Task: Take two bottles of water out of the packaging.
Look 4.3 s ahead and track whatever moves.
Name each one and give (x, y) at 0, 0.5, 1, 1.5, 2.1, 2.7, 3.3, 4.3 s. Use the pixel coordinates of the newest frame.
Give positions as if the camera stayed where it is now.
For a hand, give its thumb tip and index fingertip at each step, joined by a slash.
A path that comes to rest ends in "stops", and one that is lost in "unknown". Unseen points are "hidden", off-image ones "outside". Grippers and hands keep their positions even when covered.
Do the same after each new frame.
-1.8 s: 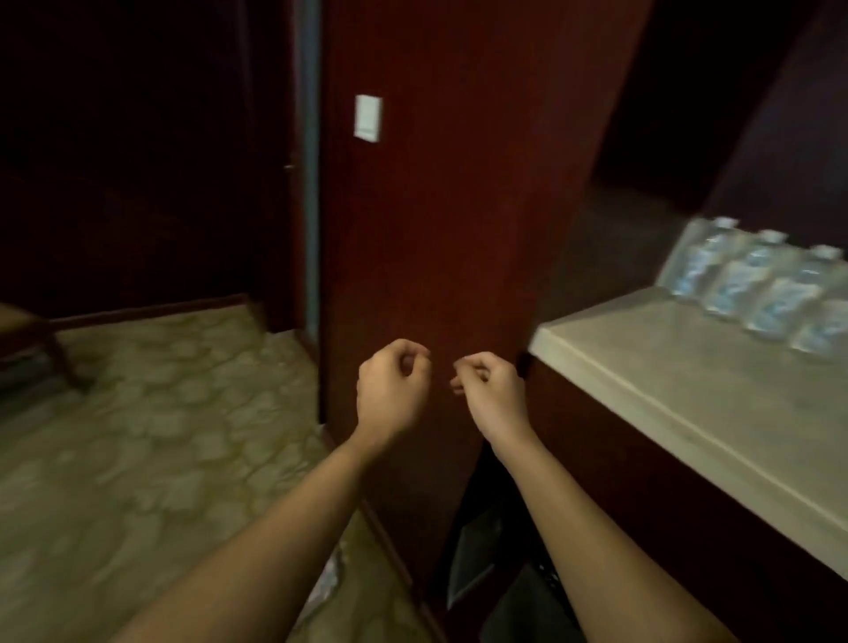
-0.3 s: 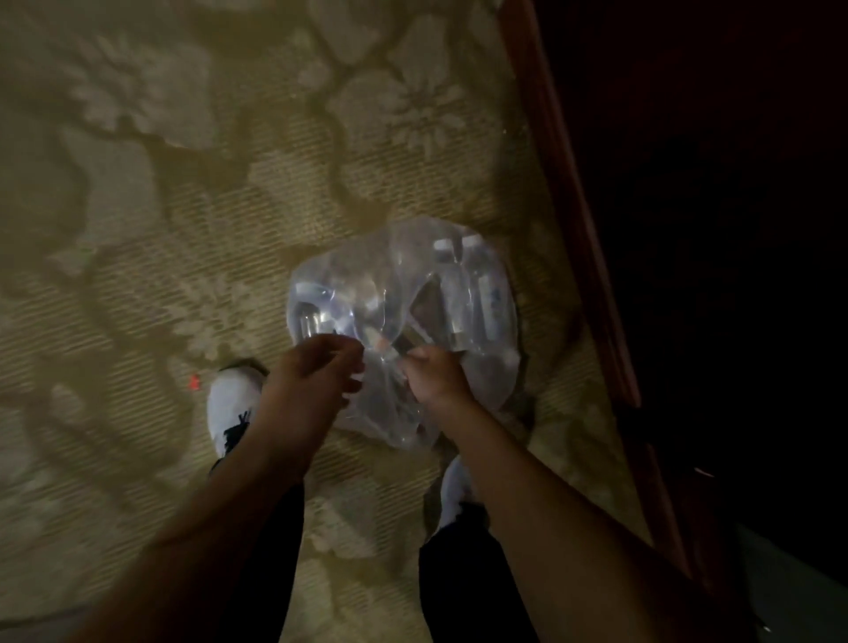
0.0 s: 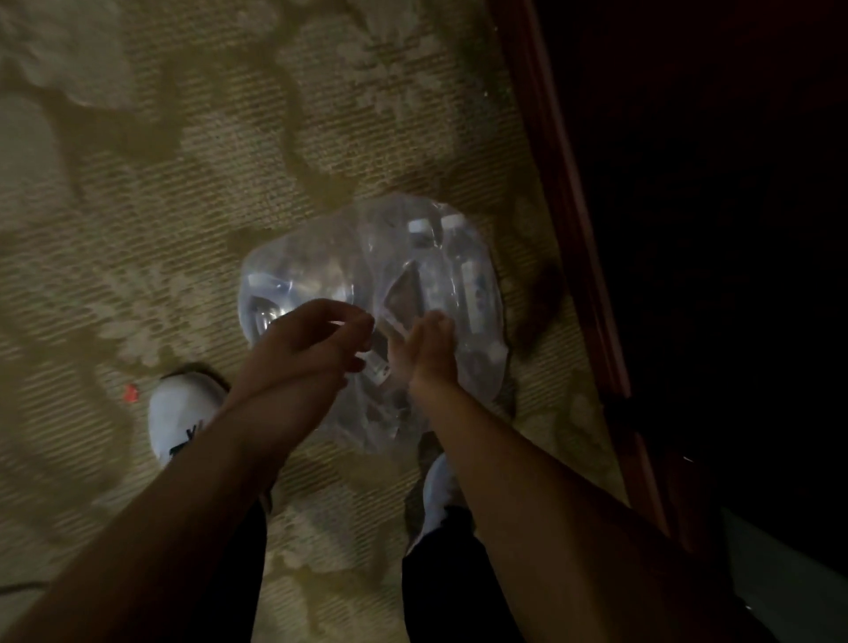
clear water bottle with white cap: hidden hidden (397, 339) (355, 341) (351, 348) hidden hidden hidden
left hand: (366, 312)/(379, 319) (333, 316)/(351, 321) (352, 324)/(363, 331) (371, 338)/(357, 365) (376, 346)/(345, 361) unknown
right hand: (394, 329)/(433, 313) (426, 305)/(490, 300) (386, 304)/(396, 326) (391, 344)/(377, 381) (417, 361)/(423, 381) (727, 578)/outside unknown

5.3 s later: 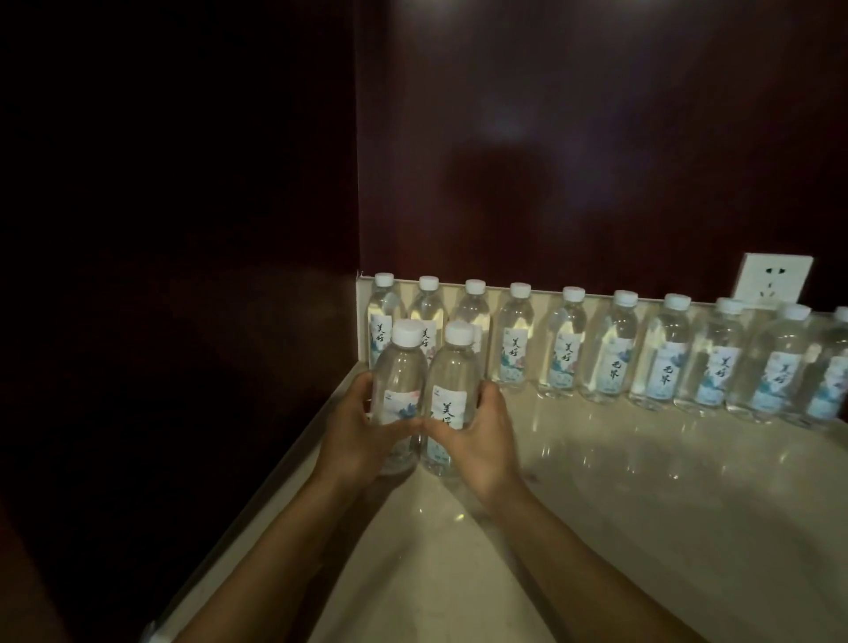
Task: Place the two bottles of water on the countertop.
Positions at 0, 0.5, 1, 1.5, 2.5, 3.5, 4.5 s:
clear water bottle with white cap: (399, 395) (392, 370) (398, 360) (403, 348) (401, 340) stops
clear water bottle with white cap: (450, 396) (435, 370) (434, 359) (434, 343) (439, 339) stops
left hand: (423, 425)/(401, 387) (419, 414)/(394, 366) (422, 402)/(388, 367) (416, 387)/(389, 366) (415, 379)/(389, 363) (411, 377)/(389, 366) (376, 397)/(359, 381)
right hand: (410, 422)/(459, 386) (402, 407)/(445, 384) (419, 401)/(449, 382) (428, 380)/(445, 373) (434, 375)/(453, 368) (434, 382)/(452, 375) (426, 381)/(455, 373)

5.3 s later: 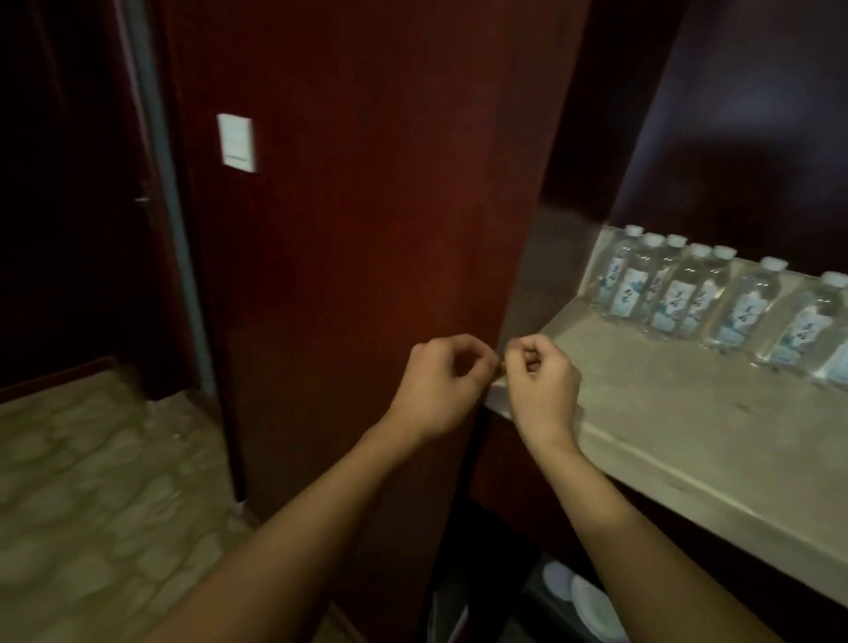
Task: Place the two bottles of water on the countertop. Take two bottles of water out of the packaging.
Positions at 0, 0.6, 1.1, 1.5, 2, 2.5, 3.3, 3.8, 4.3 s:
left hand: (491, 357)/(498, 362) (174, 471)/(176, 485) (162, 572)/(163, 583) outside outside outside outside outside outside
right hand: (514, 344)/(509, 357) (227, 466)/(224, 481) (214, 561)/(216, 569) outside outside outside outside outside outside

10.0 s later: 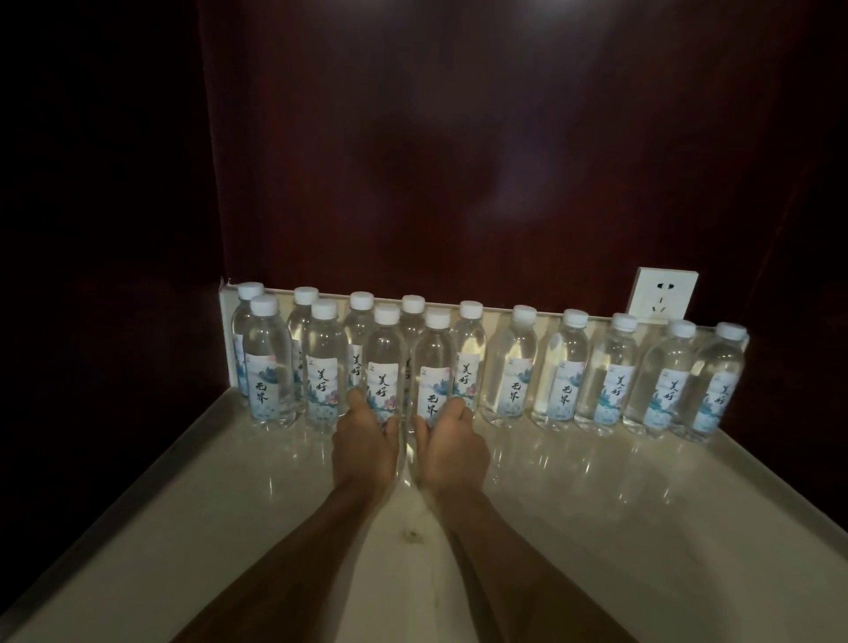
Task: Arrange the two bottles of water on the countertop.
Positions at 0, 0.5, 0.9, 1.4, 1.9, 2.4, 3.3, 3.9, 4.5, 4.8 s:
clear water bottle with white cap: (384, 371) (383, 371) (382, 371) (381, 368) (381, 368) (380, 368) (380, 375) (204, 583) hidden hidden
clear water bottle with white cap: (433, 375) (439, 374) (439, 375) (438, 373) (439, 372) (438, 372) (438, 376) (319, 604) hidden hidden
left hand: (395, 413)/(364, 391) (394, 413)/(361, 399) (393, 411)/(364, 401) (391, 417)/(365, 400) (390, 421)/(366, 403) (391, 420)/(362, 398) (405, 426)/(364, 411) outside unknown
right hand: (421, 412)/(445, 411) (426, 411)/(450, 411) (422, 418)/(447, 419) (424, 417)/(452, 419) (425, 418)/(449, 421) (421, 418)/(454, 414) (418, 431)/(452, 419) outside unknown

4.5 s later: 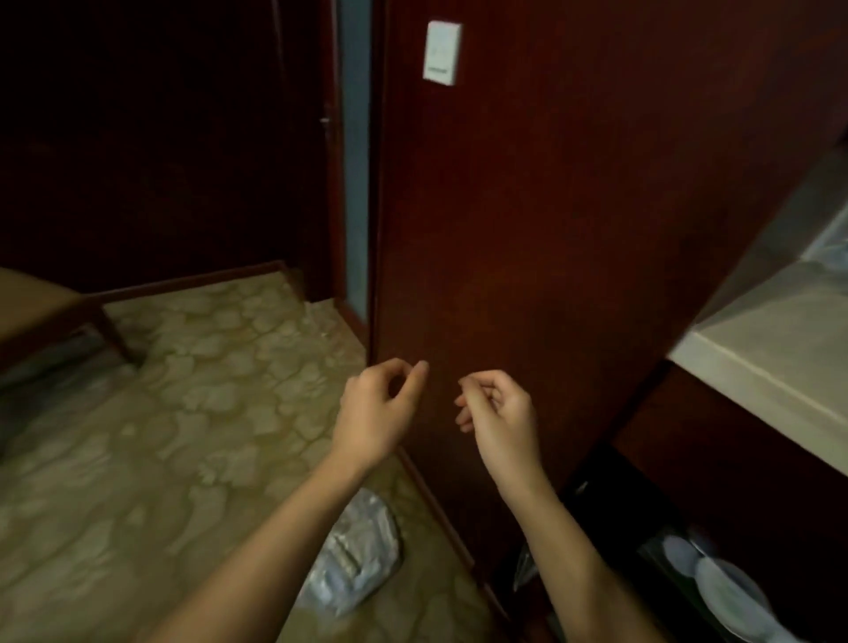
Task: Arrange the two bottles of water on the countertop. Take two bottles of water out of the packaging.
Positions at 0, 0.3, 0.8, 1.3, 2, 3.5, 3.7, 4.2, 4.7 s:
left hand: (425, 358)/(415, 396) (343, 397)/(353, 419) (308, 442)/(318, 449) (315, 514)/(315, 520) (319, 522)/(314, 519) (316, 494)/(303, 496) (310, 502)/(296, 498) (306, 499)/(294, 504) (313, 496)/(315, 509)
right hand: (467, 381)/(461, 388) (401, 416)/(396, 420) (357, 455)/(359, 459) (336, 525)/(337, 529) (325, 583)/(345, 571) (333, 553)/(335, 556) (317, 573)/(327, 583) (321, 558)/(327, 566) (327, 503)/(336, 527)

